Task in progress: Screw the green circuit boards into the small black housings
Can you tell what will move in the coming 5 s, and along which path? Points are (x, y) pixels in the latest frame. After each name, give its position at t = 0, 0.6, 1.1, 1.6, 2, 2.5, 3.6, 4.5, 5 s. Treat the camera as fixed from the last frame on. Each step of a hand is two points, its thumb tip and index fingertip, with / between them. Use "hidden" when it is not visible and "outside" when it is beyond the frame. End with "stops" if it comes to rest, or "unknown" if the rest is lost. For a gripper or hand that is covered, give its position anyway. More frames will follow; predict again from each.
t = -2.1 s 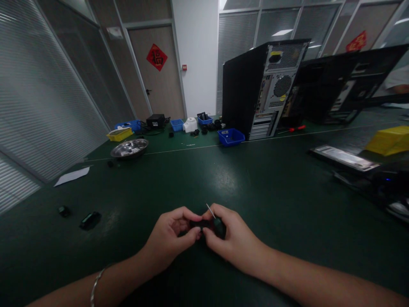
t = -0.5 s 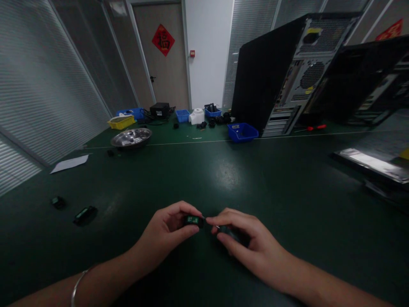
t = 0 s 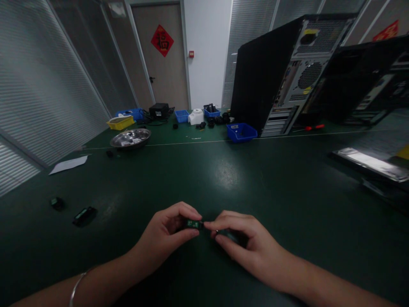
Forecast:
small black housing: (194, 225) (196, 228) (196, 229) (198, 231) (199, 226) (198, 213) (197, 220) (198, 225) (198, 224)
green circuit board: (193, 224) (194, 228) (194, 227) (196, 228) (196, 225) (194, 210) (195, 220) stops
left hand: (199, 233)/(201, 222) (204, 239)/(202, 227) (204, 238)/(202, 225) (206, 239)/(204, 227) (203, 236)/(203, 210) (197, 218)/(202, 200) (196, 221)/(202, 211) (202, 224)/(208, 220) (201, 225)/(208, 220)
right hand: (218, 237)/(201, 230) (218, 241)/(200, 235) (218, 242)/(200, 236) (219, 243)/(202, 238) (219, 240)/(205, 220) (220, 243)/(202, 229) (217, 235)/(206, 228) stops

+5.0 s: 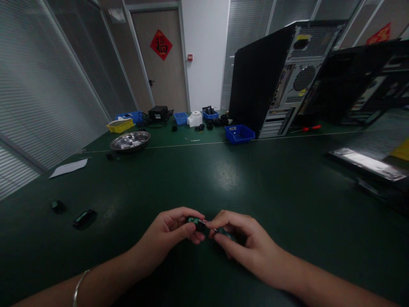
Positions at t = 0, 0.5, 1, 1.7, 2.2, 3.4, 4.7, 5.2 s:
small black housing: (196, 224) (196, 226) (198, 227) (198, 224) (197, 223) (195, 223) (193, 221) (186, 207)
green circuit board: (193, 221) (194, 223) (194, 223) (198, 219) (197, 221) (194, 223) (195, 238) (195, 238)
dark green-handled screwdriver: (226, 234) (226, 236) (226, 236) (227, 238) (226, 237) (225, 235) (225, 230) (216, 248)
left hand: (199, 225)/(206, 220) (202, 230)/(204, 222) (200, 228)/(205, 222) (197, 221)/(201, 212) (203, 234)/(211, 213) (197, 230)/(205, 220) (197, 225)/(202, 218) (192, 209)/(193, 200)
right hand: (215, 236)/(206, 231) (214, 239)/(205, 236) (214, 239)/(205, 235) (218, 243)/(200, 236) (217, 242)/(201, 234) (215, 236)/(203, 229) (217, 234)/(205, 222) (207, 250)/(196, 245)

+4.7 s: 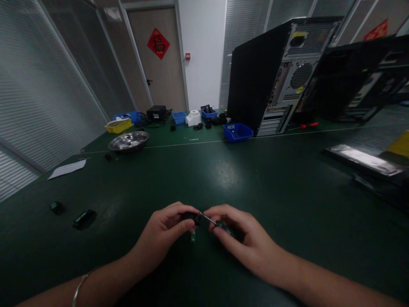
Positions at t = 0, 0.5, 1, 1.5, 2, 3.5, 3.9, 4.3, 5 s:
small black housing: (191, 219) (184, 206) (190, 216) (190, 210) (199, 221) (22, 217) (56, 214) (195, 209) (189, 214)
green circuit board: (193, 235) (193, 235) (193, 235) (199, 230) (205, 225) hidden hidden (194, 209) (191, 215)
dark green-handled screwdriver: (222, 227) (214, 245) (208, 240) (208, 244) (230, 230) (227, 240) (227, 239) (225, 215) (218, 220)
left hand: (196, 222)/(201, 216) (190, 207)/(192, 198) (197, 225)/(199, 213) (196, 212)/(193, 200) (201, 227)/(205, 205) (29, 219)/(33, 201) (76, 208)/(86, 194) (195, 208)/(203, 202) (195, 219)/(201, 210)
right hand: (215, 231)/(203, 220) (206, 246)/(194, 242) (203, 249)/(195, 240) (204, 258)/(197, 245) (213, 242)/(210, 232) (215, 244)/(204, 244) (216, 242)/(205, 239) (219, 219)/(211, 211) (213, 224)/(198, 214)

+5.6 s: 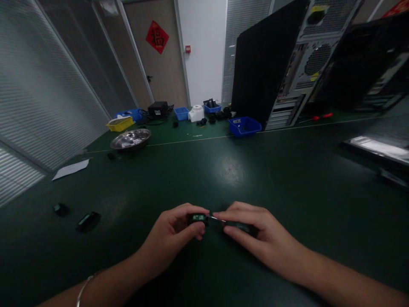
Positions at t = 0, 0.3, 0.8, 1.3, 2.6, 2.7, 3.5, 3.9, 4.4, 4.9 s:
small black housing: (199, 219) (199, 220) (200, 222) (201, 224) (200, 222) (199, 221) (207, 216) (204, 219) (200, 221) (201, 223)
dark green-handled screwdriver: (235, 226) (235, 228) (237, 232) (236, 232) (234, 229) (234, 228) (234, 238) (236, 236) (235, 229) (235, 229)
left hand: (206, 226)/(211, 216) (207, 228)/(213, 217) (207, 230)/(214, 217) (210, 231)/(214, 218) (207, 227)/(209, 213) (207, 227)/(205, 217) (199, 218)/(208, 209) (203, 226)/(208, 215) (205, 227)/(206, 217) (206, 229)/(207, 217)
right hand: (226, 230)/(209, 219) (228, 233)/(209, 217) (227, 234)/(207, 220) (227, 235)/(206, 221) (226, 237)/(209, 219) (227, 236)/(210, 218) (229, 247)/(208, 221) (230, 245)/(211, 231) (228, 233)/(212, 225) (229, 236)/(213, 227)

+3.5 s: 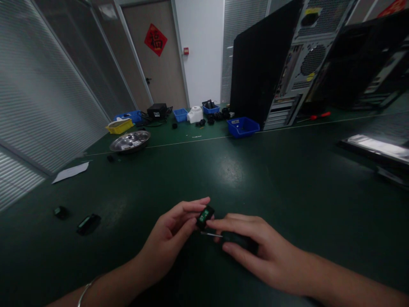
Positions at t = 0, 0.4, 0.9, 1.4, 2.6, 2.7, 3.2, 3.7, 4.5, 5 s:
small black housing: (205, 217) (202, 220) (199, 222) (200, 224) (200, 223) (200, 223) (201, 224) (202, 222) (208, 222) (208, 216)
dark green-handled screwdriver: (231, 239) (234, 237) (233, 229) (233, 230) (234, 231) (234, 231) (234, 232) (235, 239) (230, 252) (230, 252)
left hand: (198, 219)/(207, 210) (202, 227)/(206, 216) (203, 228)/(204, 218) (204, 230)/(205, 218) (204, 229)/(204, 219) (205, 230)/(204, 220) (205, 229)/(206, 218) (204, 226)/(200, 209) (204, 225)/(209, 201) (204, 219)/(209, 209)
right hand: (227, 247)/(206, 222) (228, 246)/(209, 232) (226, 234)/(210, 226) (227, 237)/(211, 228) (226, 238)/(210, 229) (226, 239)/(210, 229) (227, 239)/(210, 228) (229, 247)/(207, 231) (227, 264)/(198, 245) (228, 263)/(202, 247)

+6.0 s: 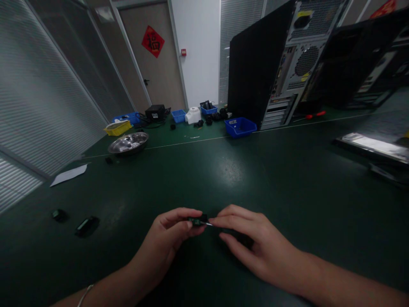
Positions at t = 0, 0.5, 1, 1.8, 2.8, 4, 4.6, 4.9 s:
small black housing: (198, 220) (199, 220) (198, 218) (198, 219) (198, 220) (196, 216) (196, 228) (199, 219)
green circuit board: (195, 222) (198, 221) (197, 218) (196, 218) (197, 219) (194, 214) (194, 227) (199, 218)
dark green-handled screwdriver: (233, 233) (231, 231) (231, 227) (233, 230) (232, 230) (230, 226) (229, 243) (227, 239)
left hand: (197, 220)/(199, 212) (197, 218)/(202, 212) (204, 222)/(205, 210) (202, 224)/(203, 215) (203, 225)/(203, 215) (198, 217)/(198, 203) (197, 213)/(205, 213) (200, 222)/(208, 212)
right hand: (226, 237)/(206, 227) (226, 236)/(206, 227) (224, 233)/(206, 223) (224, 232)/(203, 217) (223, 235)/(203, 216) (225, 236)/(208, 213) (225, 251)/(198, 233) (224, 245)/(201, 228)

